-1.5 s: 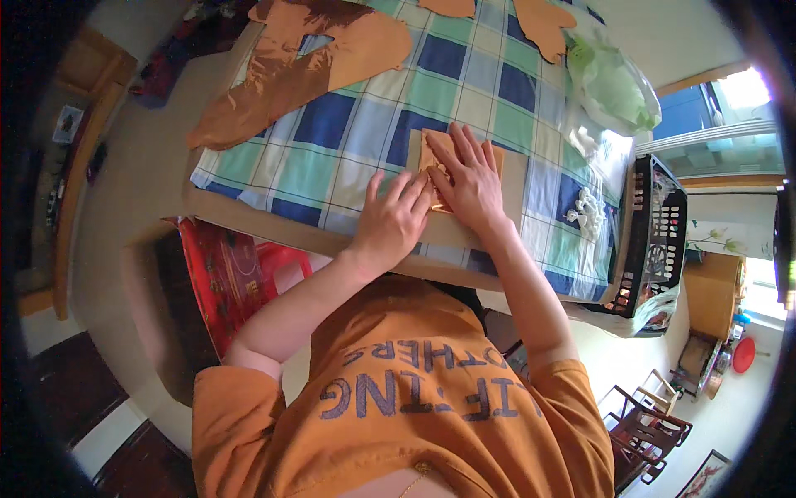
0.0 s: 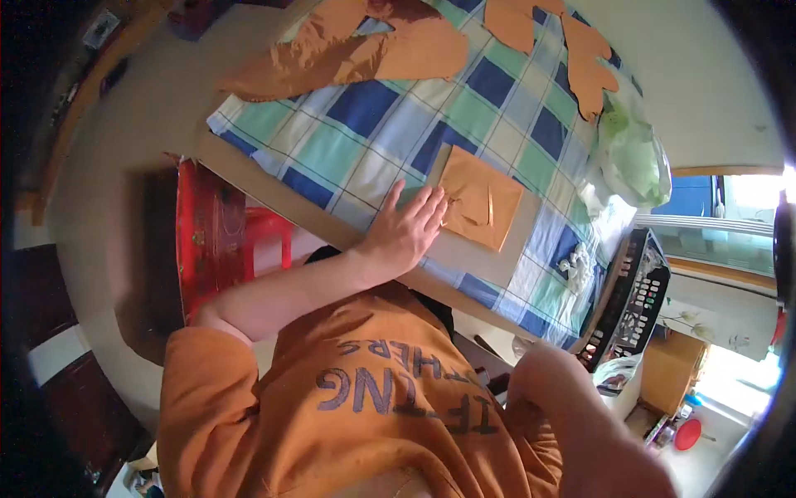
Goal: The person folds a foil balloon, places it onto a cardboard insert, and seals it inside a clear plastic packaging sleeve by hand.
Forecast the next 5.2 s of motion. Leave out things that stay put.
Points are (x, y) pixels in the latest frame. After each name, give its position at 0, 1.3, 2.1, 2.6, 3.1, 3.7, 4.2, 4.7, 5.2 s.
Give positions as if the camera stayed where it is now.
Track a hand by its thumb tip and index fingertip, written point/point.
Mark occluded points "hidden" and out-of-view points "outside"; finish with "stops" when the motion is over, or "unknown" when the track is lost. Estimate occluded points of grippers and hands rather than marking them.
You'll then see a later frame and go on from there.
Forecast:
left hand: (435, 232)/(442, 203) (435, 231)/(442, 203) (441, 224)/(443, 204) (431, 216)/(439, 201) (431, 214)/(440, 202) (419, 221)/(430, 210) (450, 202)/(463, 179) (444, 196)/(454, 163) (444, 194)/(454, 161)

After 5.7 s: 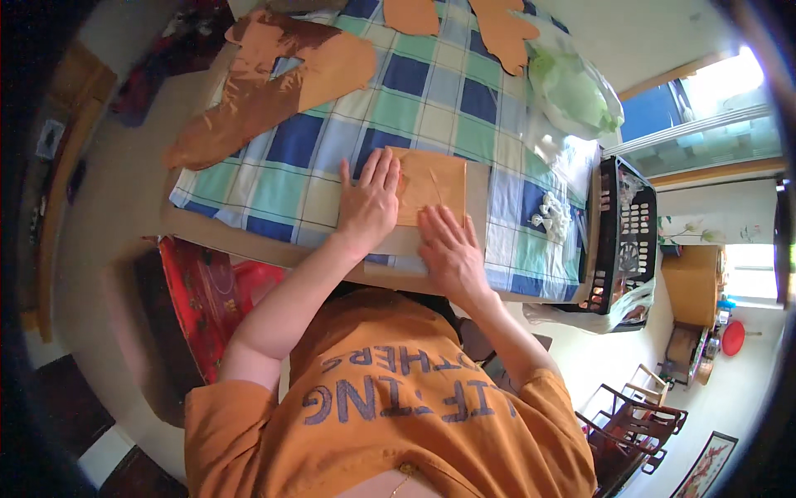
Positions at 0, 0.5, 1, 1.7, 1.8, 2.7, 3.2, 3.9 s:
folded copper foil balloon: (427, 188) (427, 188) (427, 188) (427, 188) (429, 225) (439, 240) (459, 221) (456, 223)
clear sleeve with cardboard insert: (417, 208) (417, 208) (450, 239) (511, 315) (547, 327) (447, 119) (446, 120) (427, 143)
left hand: (392, 192)/(391, 158) (391, 189)/(393, 157) (398, 186)/(399, 158) (401, 179)/(402, 161) (418, 184)/(412, 161) (438, 225)/(427, 209) (411, 134)/(414, 114) (436, 209)/(440, 211)
right hand: (427, 252)/(421, 222) (483, 211)/(493, 208) (503, 240)/(507, 236) (559, 289)/(559, 282) (577, 297)/(576, 285) (482, 212)/(494, 194) (489, 211)/(485, 207) (482, 207)/(482, 199)

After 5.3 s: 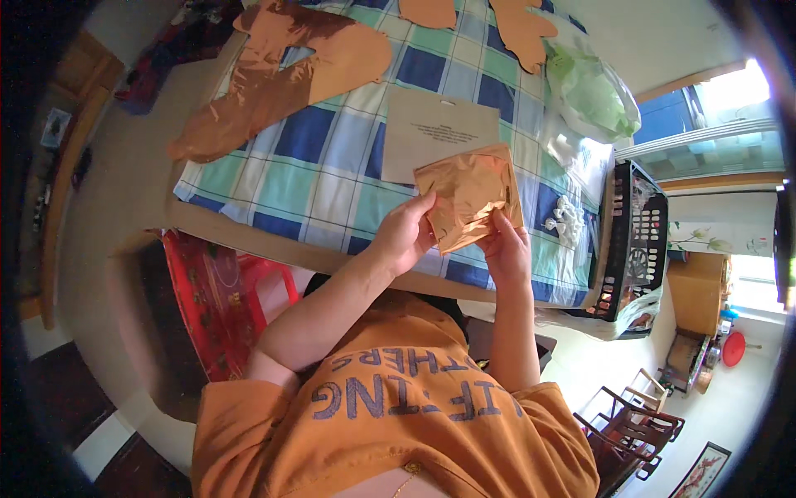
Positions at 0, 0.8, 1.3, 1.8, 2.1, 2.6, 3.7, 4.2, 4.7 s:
folded copper foil balloon: (469, 197) (505, 202) (452, 217) stops
left hand: (429, 189)/(449, 190) (468, 209)/(475, 219) (435, 207)/(429, 215) (405, 208)/(410, 208) (404, 212)/(407, 206) (417, 215)/(420, 208) (420, 220)/(421, 214) (411, 223)/(410, 215) (402, 234)/(409, 226)
right hand: (498, 214)/(489, 201) (518, 214)/(511, 200) (531, 203)/(542, 182) (440, 207)/(440, 175) (446, 203)/(444, 175) (439, 210)/(440, 176) unknown

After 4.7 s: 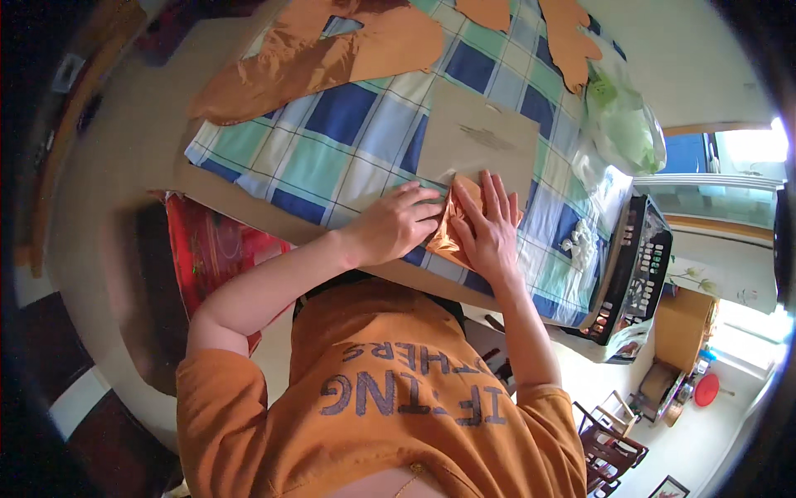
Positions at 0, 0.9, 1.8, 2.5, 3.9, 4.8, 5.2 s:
left hand: (426, 232)/(434, 225) (422, 230)/(435, 218) (430, 257)/(435, 242) (410, 263)/(414, 243) (436, 229)/(442, 202) (433, 230)/(443, 194) (434, 237)/(442, 200)
right hand: (453, 221)/(459, 185) (460, 219)/(453, 196) (451, 218)/(449, 191) (457, 214)/(448, 188) (469, 216)/(494, 180) (501, 252)/(514, 234) (498, 228)/(492, 223)

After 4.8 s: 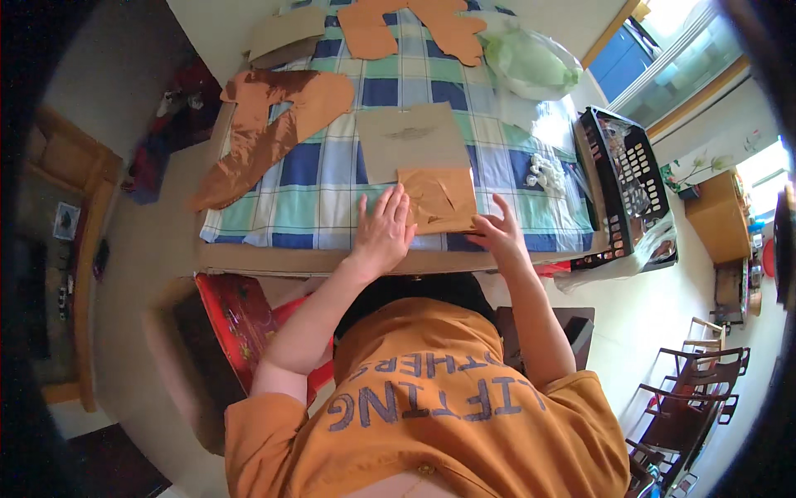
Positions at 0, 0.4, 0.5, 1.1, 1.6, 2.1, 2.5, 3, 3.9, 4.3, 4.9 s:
folded copper foil balloon: (437, 200) (436, 199) (436, 199) (479, 215) (476, 213) (475, 213) (467, 203) (439, 189) (420, 159) (416, 155) (410, 131)
left hand: (411, 228)/(404, 196) (414, 233)/(405, 200) (415, 231)/(405, 199) (414, 189)/(411, 182) (408, 170)/(407, 167) (409, 177)/(407, 162) (415, 174)/(415, 171) (422, 179)/(424, 172) (400, 186)/(403, 180) (398, 171)/(415, 172) (397, 169)/(413, 174)
right hand: (475, 218)/(482, 200) (461, 200)/(461, 203) (461, 199)/(458, 206) (506, 219)/(504, 226) (504, 216)/(501, 223) (503, 217)/(500, 224) (494, 207)/(491, 212) (470, 190)/(469, 193) (444, 181)/(431, 162) (441, 185)/(436, 171) (432, 164)/(430, 159)

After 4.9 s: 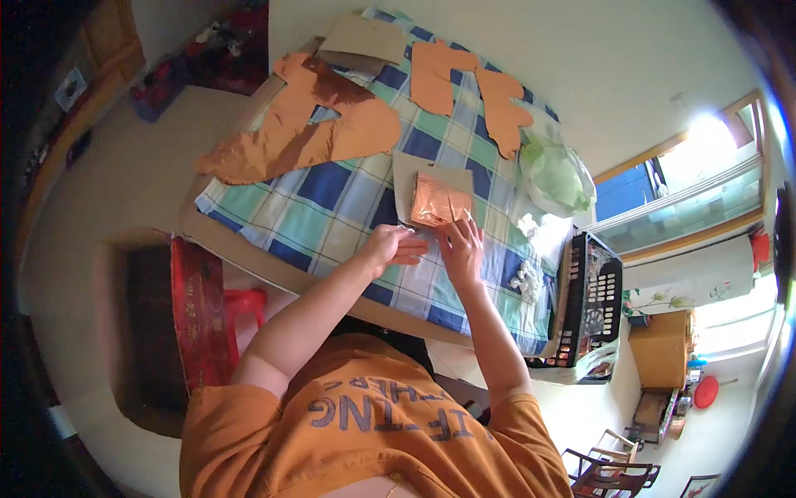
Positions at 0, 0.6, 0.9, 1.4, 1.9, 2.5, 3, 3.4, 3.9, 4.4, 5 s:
folded copper foil balloon: (442, 203) (417, 234) (420, 228) (425, 219) stops
clear sleeve with cardboard insert: (434, 193) (414, 214) (416, 211) stops
small white ribbon bundle: hidden hidden hidden (516, 281) (479, 268) (428, 251) (428, 251) hidden hidden hidden hidden
thin clear straw: hidden hidden hidden hidden hidden (548, 312) (474, 280) (448, 256) (460, 271) (444, 252) (445, 251)
left hand: (408, 226)/(418, 235) (400, 227)/(399, 196) unknown
right hand: (439, 235)/(441, 230) (439, 277)/(448, 266) (448, 265)/(451, 261) (503, 288)/(505, 283) (473, 280)/(474, 274) (536, 320)/(541, 321) (482, 294)/(483, 291) (457, 266)/(459, 263) (470, 292)/(472, 291) (441, 261)/(443, 260) (460, 256)/(464, 257)

